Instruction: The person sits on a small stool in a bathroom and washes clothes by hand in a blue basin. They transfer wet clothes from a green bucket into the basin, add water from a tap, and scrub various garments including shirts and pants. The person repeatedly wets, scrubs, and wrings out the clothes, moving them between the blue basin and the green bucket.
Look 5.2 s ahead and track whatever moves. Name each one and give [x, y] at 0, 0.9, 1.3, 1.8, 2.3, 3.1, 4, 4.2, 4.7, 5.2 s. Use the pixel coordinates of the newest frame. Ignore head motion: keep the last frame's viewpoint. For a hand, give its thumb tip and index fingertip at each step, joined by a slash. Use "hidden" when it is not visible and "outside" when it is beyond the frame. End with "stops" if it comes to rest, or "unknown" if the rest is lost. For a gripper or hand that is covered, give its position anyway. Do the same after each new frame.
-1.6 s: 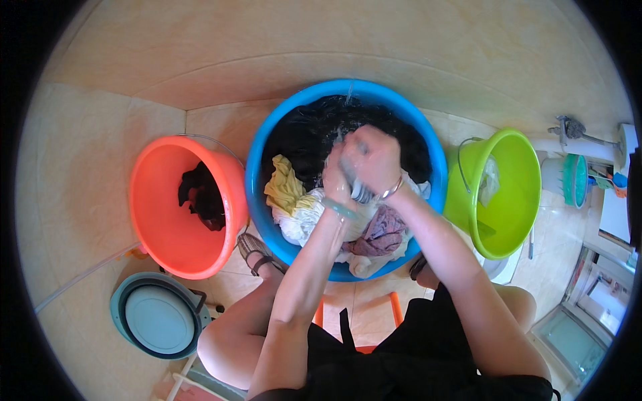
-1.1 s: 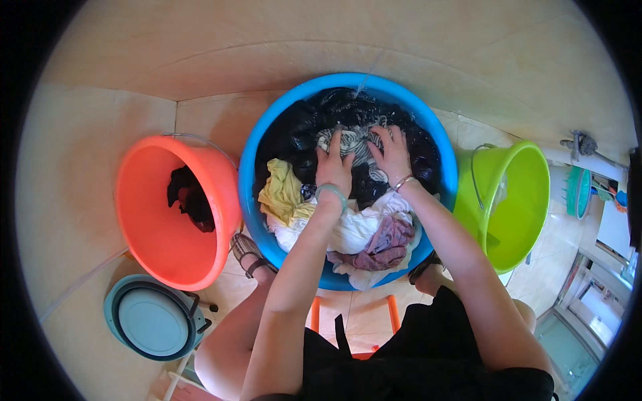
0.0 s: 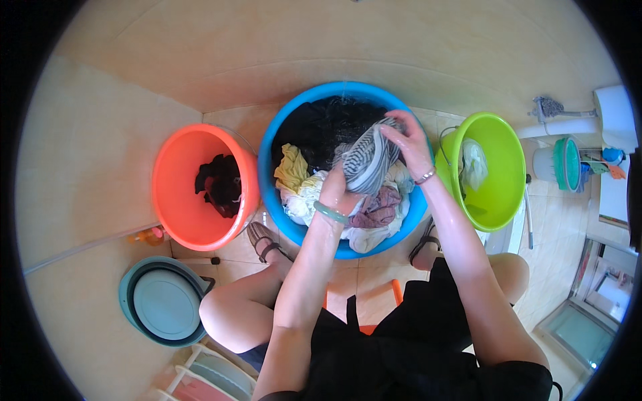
black and white striped garment: [369, 157] [371, 178] [381, 188] [377, 218] [370, 186] [483, 173] [464, 177] stops
white and yellow garment: [301, 183] [301, 183] [301, 183] [301, 183] [301, 183] [301, 183] [308, 186] [309, 186] [345, 186] [360, 137]
left hand: [349, 155]/[365, 148] [368, 162]/[356, 152] [387, 201]/[402, 196] [389, 256]/[401, 249] [375, 222]/[388, 219] [483, 154]/[478, 153] [345, 196]/[348, 177] [350, 209]/[359, 182] [326, 192]/[328, 178] [371, 101]/[372, 78]
right hand: [382, 131]/[387, 115] [390, 154]/[384, 145] [374, 157]/[357, 160] [332, 198]/[320, 205] [355, 151]/[347, 162] [508, 160]/[501, 156] [389, 190]/[392, 184] [390, 190]/[393, 186] [387, 201]/[392, 186] [354, 196]/[360, 145]

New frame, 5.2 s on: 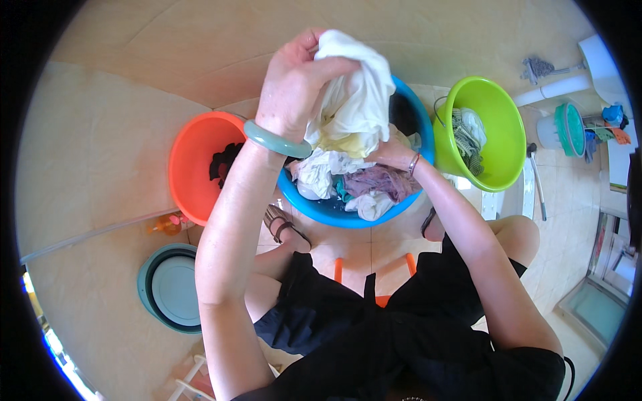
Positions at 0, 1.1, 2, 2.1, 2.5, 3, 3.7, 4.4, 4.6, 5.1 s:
white and yellow garment: [351, 100] [343, 127] [349, 126] [354, 127] [386, 124] [346, 123] [356, 140] [352, 128] [358, 135] [355, 134]
left hand: [345, 60]/[346, 45] [334, 120]/[329, 109] [339, 120]/[336, 107] [342, 123]/[339, 110] [356, 114]/[353, 110] [338, 105]/[333, 100] [350, 134]/[357, 127] [348, 123]/[335, 108] [346, 128]/[338, 114] [337, 115]/[343, 114]
right hand: [357, 161]/[360, 117] [363, 130]/[359, 96] [344, 112]/[356, 100] [349, 118]/[360, 104] [371, 120]/[377, 114] [348, 157]/[339, 153] [344, 131]/[344, 128] [362, 112]/[362, 101] [355, 123]/[356, 110] [349, 122]/[345, 114]

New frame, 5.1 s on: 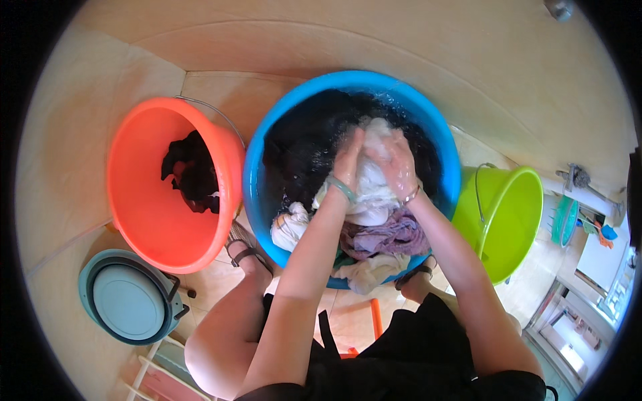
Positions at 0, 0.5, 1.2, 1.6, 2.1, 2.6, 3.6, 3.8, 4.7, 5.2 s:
white and yellow garment: [371, 170] [390, 179] [388, 179] [369, 168] [371, 169] [387, 186] [412, 181] [415, 177] [372, 165] [377, 168]
left hand: [356, 136]/[361, 132] [389, 152]/[403, 145] [373, 149]/[372, 146] [363, 152]/[356, 127] [364, 133]/[368, 130] [372, 148]/[396, 152] [435, 189]/[381, 129] [409, 137]/[322, 73] [368, 163]/[372, 139] [373, 157]/[372, 140]
right hand: [371, 153]/[370, 142] [351, 223]/[366, 211] [405, 138]/[412, 136] [383, 156]/[381, 136] [380, 170]/[370, 163] [341, 231]/[353, 218] [400, 200]/[417, 169] [452, 203]/[460, 163] [369, 176]/[375, 152] [381, 171]/[390, 162]

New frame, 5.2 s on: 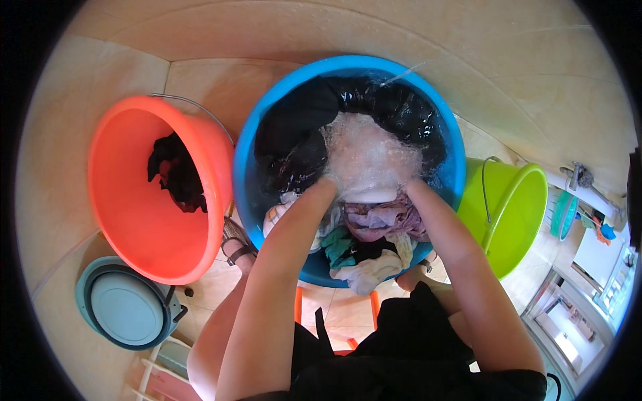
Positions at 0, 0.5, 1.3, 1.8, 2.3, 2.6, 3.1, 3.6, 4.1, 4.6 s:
white and yellow garment: [369, 158] [374, 152] [399, 288] [420, 220] [426, 252] [413, 235] [417, 247] [416, 244] [412, 249] [441, 247]
left hand: [365, 148]/[363, 130] [358, 174]/[346, 150] [379, 208]/[406, 206] [402, 234]/[421, 217] [394, 263]/[424, 241] [440, 278]/[405, 220] [413, 260]/[429, 241] [405, 234]/[409, 212] [409, 243]/[400, 217] [370, 231]/[419, 210]
right hand: [373, 162]/[382, 151] [399, 159]/[392, 131] [438, 358]/[438, 363] [452, 168]/[445, 155] [458, 189]/[434, 183] [417, 189]/[419, 171] [467, 180]/[424, 163] [462, 188]/[427, 178] [464, 213]/[417, 199] [511, 235]/[493, 195]

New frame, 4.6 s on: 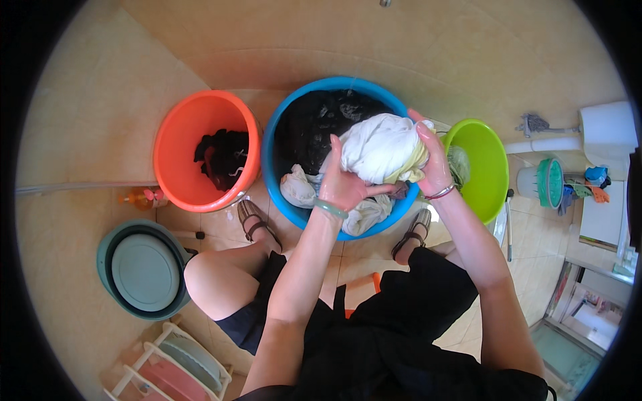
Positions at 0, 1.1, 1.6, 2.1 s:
white and yellow garment: [384, 149] [390, 160] [377, 171] [366, 176]
left hand: [337, 136]/[370, 136] [394, 203]/[415, 195] [385, 218]/[398, 217] [373, 214]/[382, 210]
right hand: [421, 125]/[408, 115] [381, 113]/[371, 123] [356, 136]/[355, 145] [348, 147]/[352, 150]

